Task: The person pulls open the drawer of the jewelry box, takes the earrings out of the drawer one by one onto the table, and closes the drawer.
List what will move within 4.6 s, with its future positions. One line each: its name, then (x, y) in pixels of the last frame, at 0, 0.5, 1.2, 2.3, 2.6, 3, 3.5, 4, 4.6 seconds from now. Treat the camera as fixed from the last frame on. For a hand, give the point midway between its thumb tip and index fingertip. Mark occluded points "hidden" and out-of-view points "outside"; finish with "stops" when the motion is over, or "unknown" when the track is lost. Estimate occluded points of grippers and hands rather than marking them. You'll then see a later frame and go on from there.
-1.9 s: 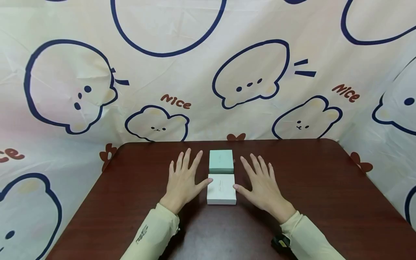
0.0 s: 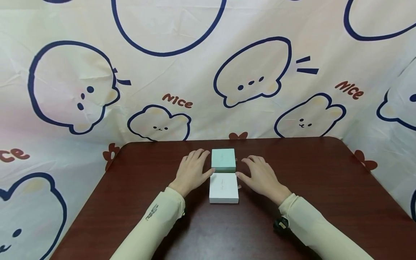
left hand: (207, 160) (210, 159) (211, 156) (213, 157) (216, 159) (214, 159) stops
right hand: (235, 167) (236, 165) (234, 163) (232, 161) (231, 162) (231, 160) (232, 159) stops

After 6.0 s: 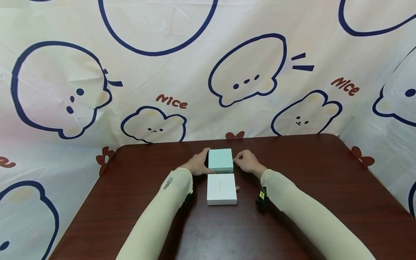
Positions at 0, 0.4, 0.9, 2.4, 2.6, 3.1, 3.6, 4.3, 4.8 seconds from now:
right hand: (231, 162) (231, 162) (232, 163) (233, 162) (233, 163) (234, 163) (237, 162) stops

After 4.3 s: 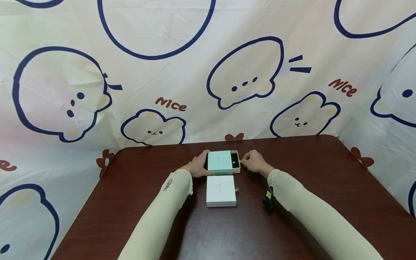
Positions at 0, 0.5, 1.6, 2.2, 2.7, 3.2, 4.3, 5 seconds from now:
right hand: (238, 164) (239, 163) (242, 163) (244, 162) (246, 163) (247, 163) (249, 162) (252, 162)

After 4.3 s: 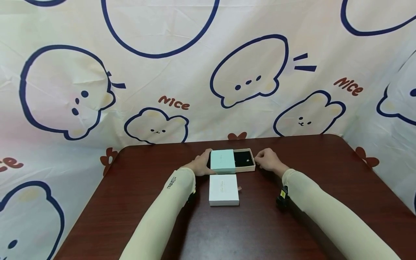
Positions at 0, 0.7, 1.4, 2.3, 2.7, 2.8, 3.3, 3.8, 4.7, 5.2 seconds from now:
right hand: (252, 161) (255, 161) (257, 162) (257, 161) (256, 160) (256, 160) (257, 158) (258, 154) (257, 149) (251, 149)

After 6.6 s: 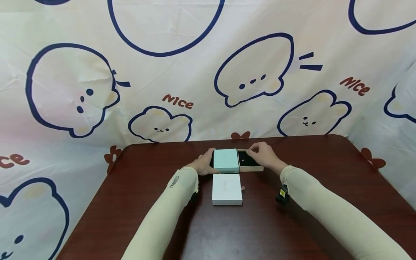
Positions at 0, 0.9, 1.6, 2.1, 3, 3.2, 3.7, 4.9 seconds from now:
right hand: (243, 152) (240, 157) (240, 161) stops

